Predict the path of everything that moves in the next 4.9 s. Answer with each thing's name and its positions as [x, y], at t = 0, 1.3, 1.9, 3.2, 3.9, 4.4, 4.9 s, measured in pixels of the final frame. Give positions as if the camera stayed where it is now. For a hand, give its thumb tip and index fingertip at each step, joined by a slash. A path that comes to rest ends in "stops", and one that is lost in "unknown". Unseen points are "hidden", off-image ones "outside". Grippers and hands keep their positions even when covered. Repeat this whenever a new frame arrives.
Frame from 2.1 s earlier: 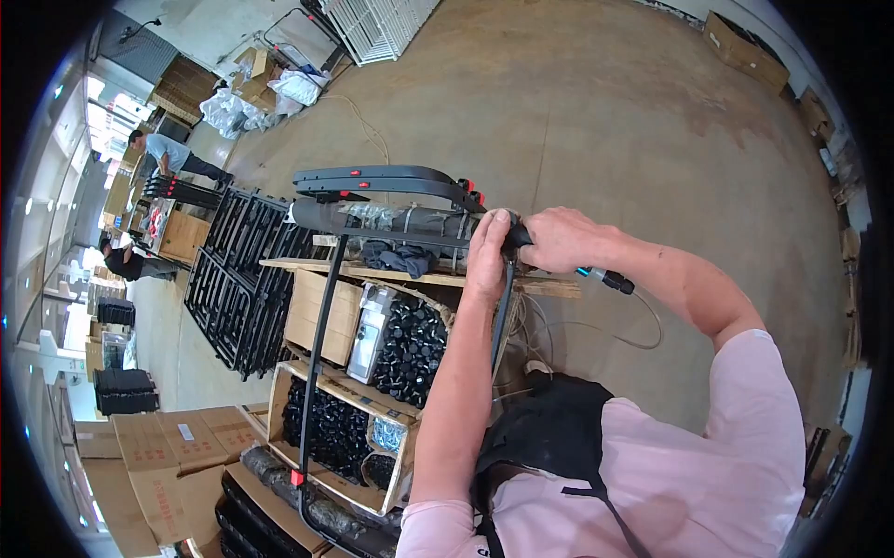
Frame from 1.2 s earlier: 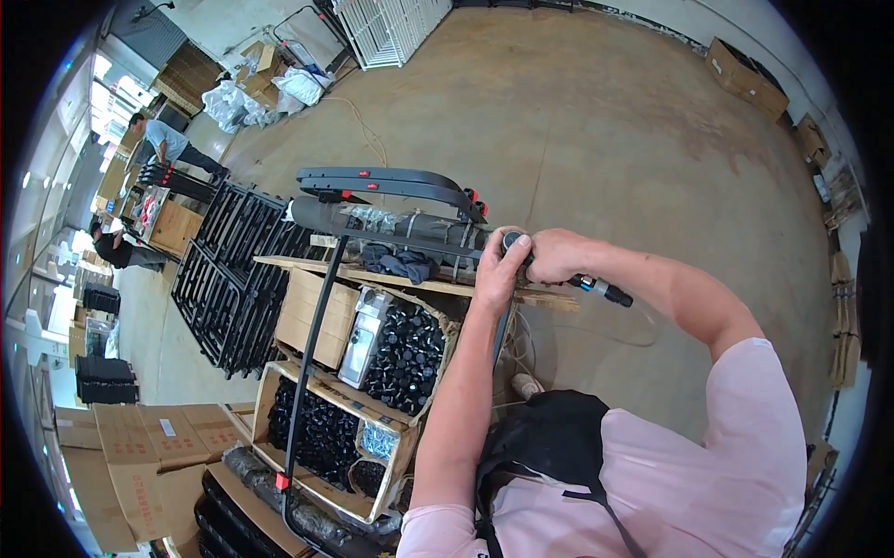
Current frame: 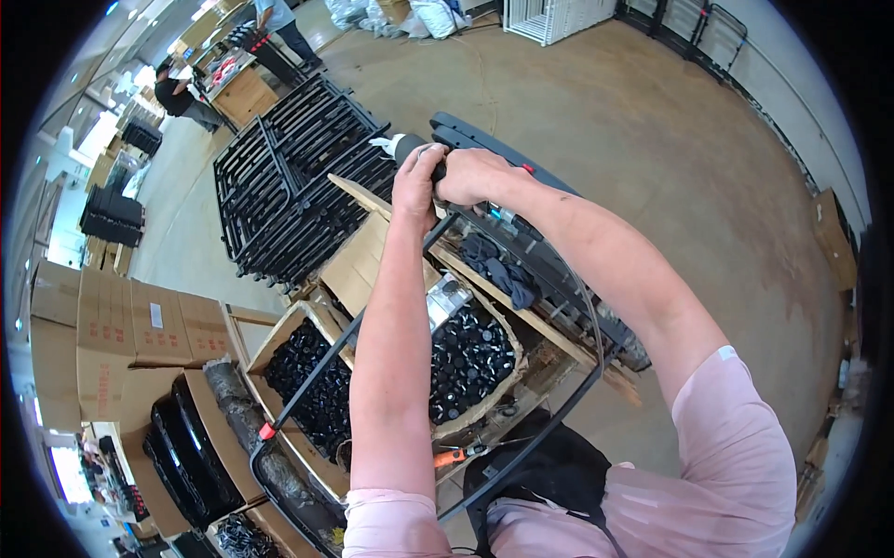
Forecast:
pneumatic drill: [439, 169] [443, 167] [355, 435] [318, 455] [313, 451] [315, 455] [322, 458]
left hand: [438, 146]/[446, 146] [418, 182]/[422, 187] [335, 425]/[360, 420] [305, 445]/[320, 447] [303, 441]/[313, 446] [307, 445]/[310, 452] [315, 449]/[316, 456]
right hand: [459, 196]/[462, 196] [462, 195]/[466, 197] [382, 456]/[360, 430] [338, 473]/[320, 449] [332, 471]/[317, 453] [337, 474]/[321, 458] [346, 476]/[329, 456]

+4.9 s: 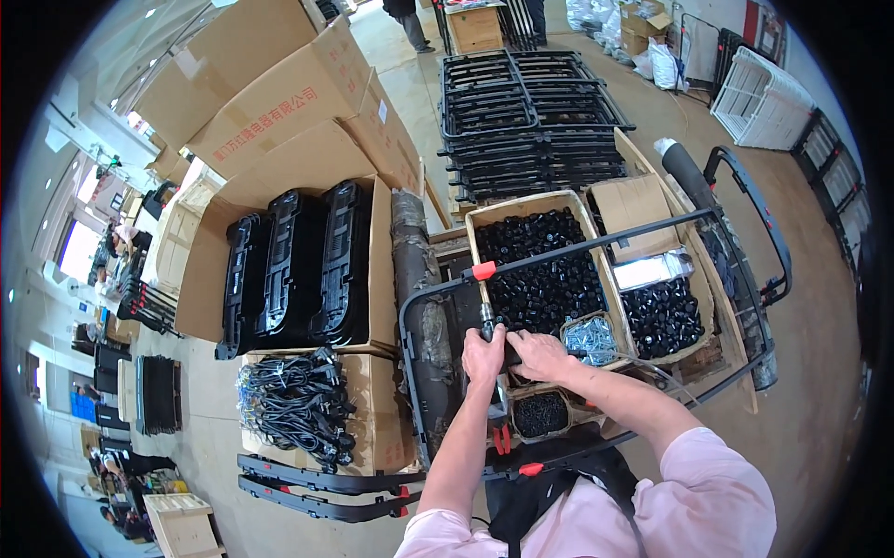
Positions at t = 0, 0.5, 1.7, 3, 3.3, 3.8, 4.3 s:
pneumatic drill: [499, 340] [507, 337] [502, 327] [531, 417] [541, 510] [530, 510] [526, 504]
left hand: [499, 326]/[481, 337] [509, 322]/[487, 332] [511, 311]/[487, 320] [537, 405]/[529, 407] [548, 505]/[539, 503] [531, 495]/[529, 498] [529, 489]/[524, 493]
right hand: [517, 369]/[515, 340] [525, 363]/[526, 334] [522, 352]/[518, 328] [554, 453]/[550, 419] [568, 532]/[560, 506] [550, 528]/[545, 504] [542, 525]/[542, 498]

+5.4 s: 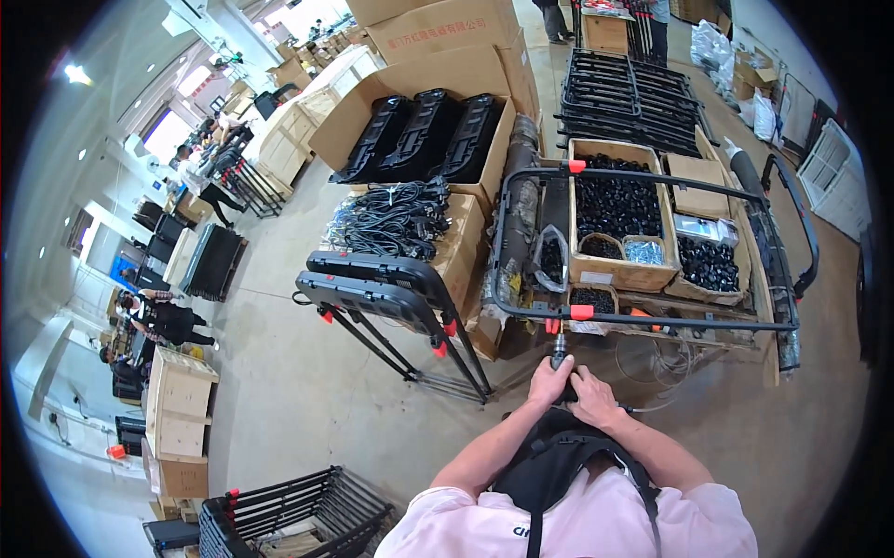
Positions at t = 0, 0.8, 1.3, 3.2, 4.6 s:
pneumatic drill: [563, 372] [574, 381] [573, 373] [694, 369] hidden
left hand: [570, 356]/[560, 367] [581, 367]/[572, 379] [582, 361]/[569, 372] [663, 343]/[661, 342] [722, 217]/[718, 220]
right hand: [569, 403]/[574, 382] [578, 415]/[587, 382] [579, 409]/[590, 374] [685, 391]/[700, 377] [695, 301]/[693, 305]

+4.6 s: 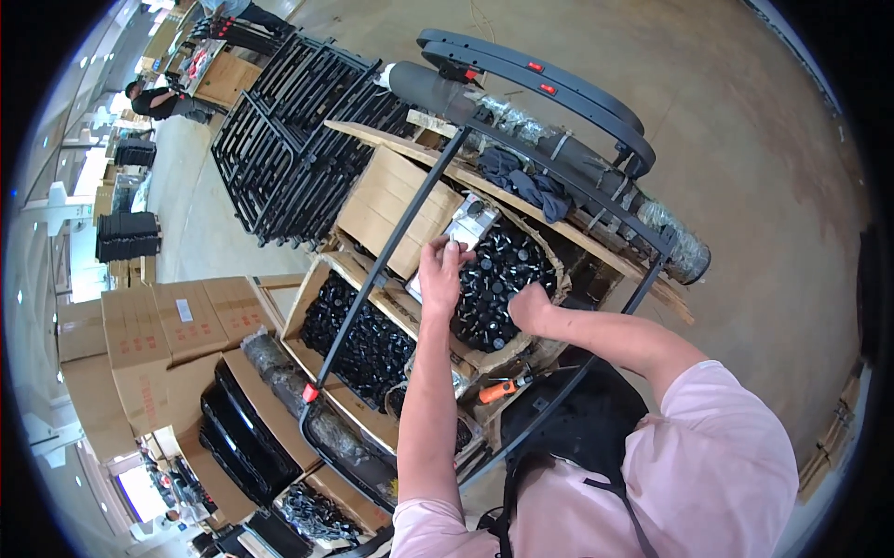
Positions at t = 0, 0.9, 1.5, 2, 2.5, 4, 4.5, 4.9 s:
black threaded foot knob: [450, 244] [452, 134] [451, 129] stops
black threaded foot knob: hidden [525, 308] [664, 274] [670, 271] [668, 265] stops
left hand: [450, 242]/[451, 238] [454, 137]/[454, 121] [455, 132]/[450, 114] [459, 126]/[462, 116] [458, 127]/[457, 116] [464, 128]/[458, 116] stops
right hand: [522, 315]/[525, 316] [533, 318]/[523, 304] [660, 289]/[663, 267] [673, 284]/[668, 264] [662, 269]/[668, 255] [666, 272]/[676, 259] [660, 273]/[672, 252] [662, 268]/[684, 266]

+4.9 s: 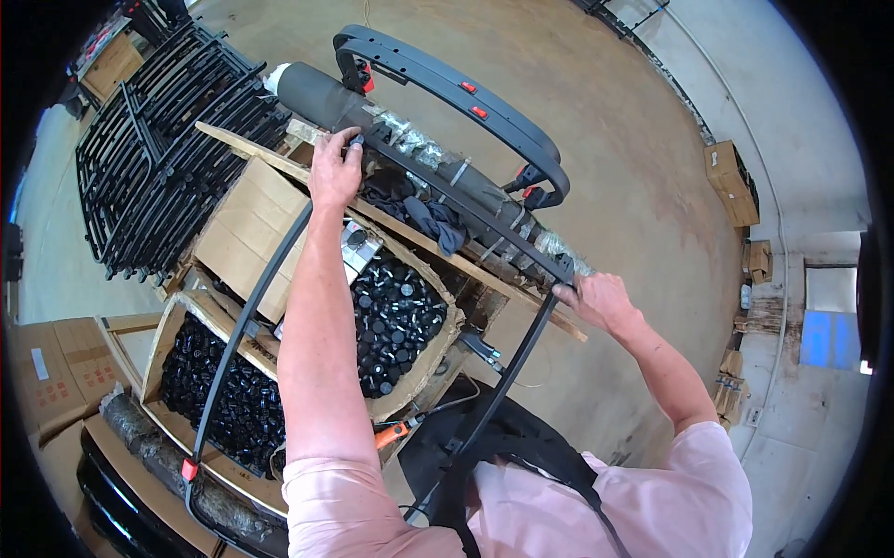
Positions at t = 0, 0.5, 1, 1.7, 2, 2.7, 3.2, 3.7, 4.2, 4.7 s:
left hand: [364, 145]/[355, 129] [369, 140]/[362, 129] [374, 142]/[366, 130] [364, 141]/[326, 116] [366, 133]/[325, 118] [387, 472]/[384, 474] [410, 482]/[411, 487] [411, 472]/[411, 475] [406, 473]/[398, 471] [403, 472]/[401, 473]
right hand: [565, 294]/[584, 290] [586, 308]/[594, 306] [585, 301]/[583, 296] [561, 298]/[578, 291] [560, 298]/[576, 292] [388, 164]/[382, 157] [356, 137]/[360, 136] [353, 123]/[373, 111] [359, 130]/[375, 111] [375, 135]/[371, 114]

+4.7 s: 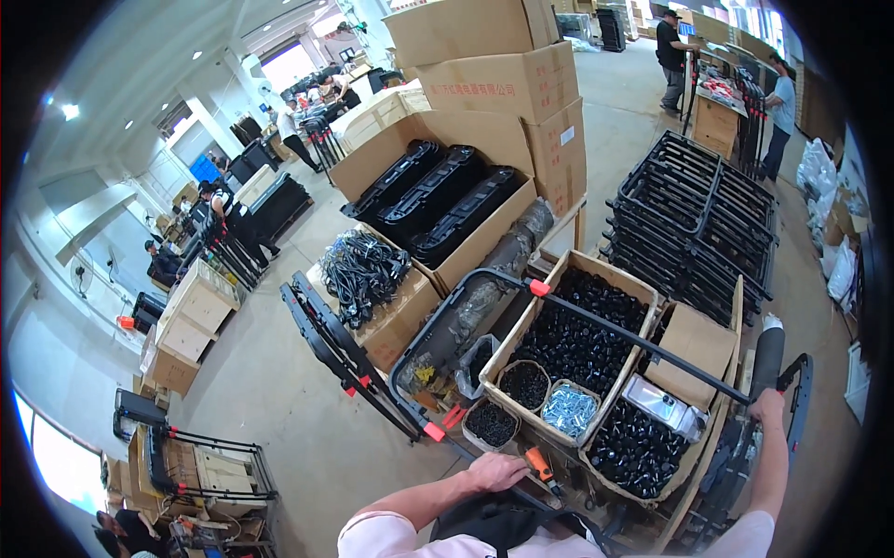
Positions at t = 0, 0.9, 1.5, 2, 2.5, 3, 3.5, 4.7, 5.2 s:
bundled black power cord: hidden hidden hidden [351, 276] [317, 247] [392, 274] [502, 367] [451, 511] [442, 539]
left hand: [527, 474]/[519, 472] [525, 473]/[517, 471] [369, 308]/[368, 307] [364, 287]/[361, 293] [325, 251]/[331, 257] [386, 288]/[399, 302] [479, 382]/[477, 404] [453, 434]/[475, 444] [441, 488]/[457, 502]
right hand: [753, 412]/[764, 403] [755, 392]/[757, 402] [745, 396]/[752, 405] [642, 488]/[649, 495] [586, 428]/[599, 428] [446, 287]/[452, 286] [587, 303]/[568, 311] [464, 510]/[445, 518] [447, 538]/[445, 547]

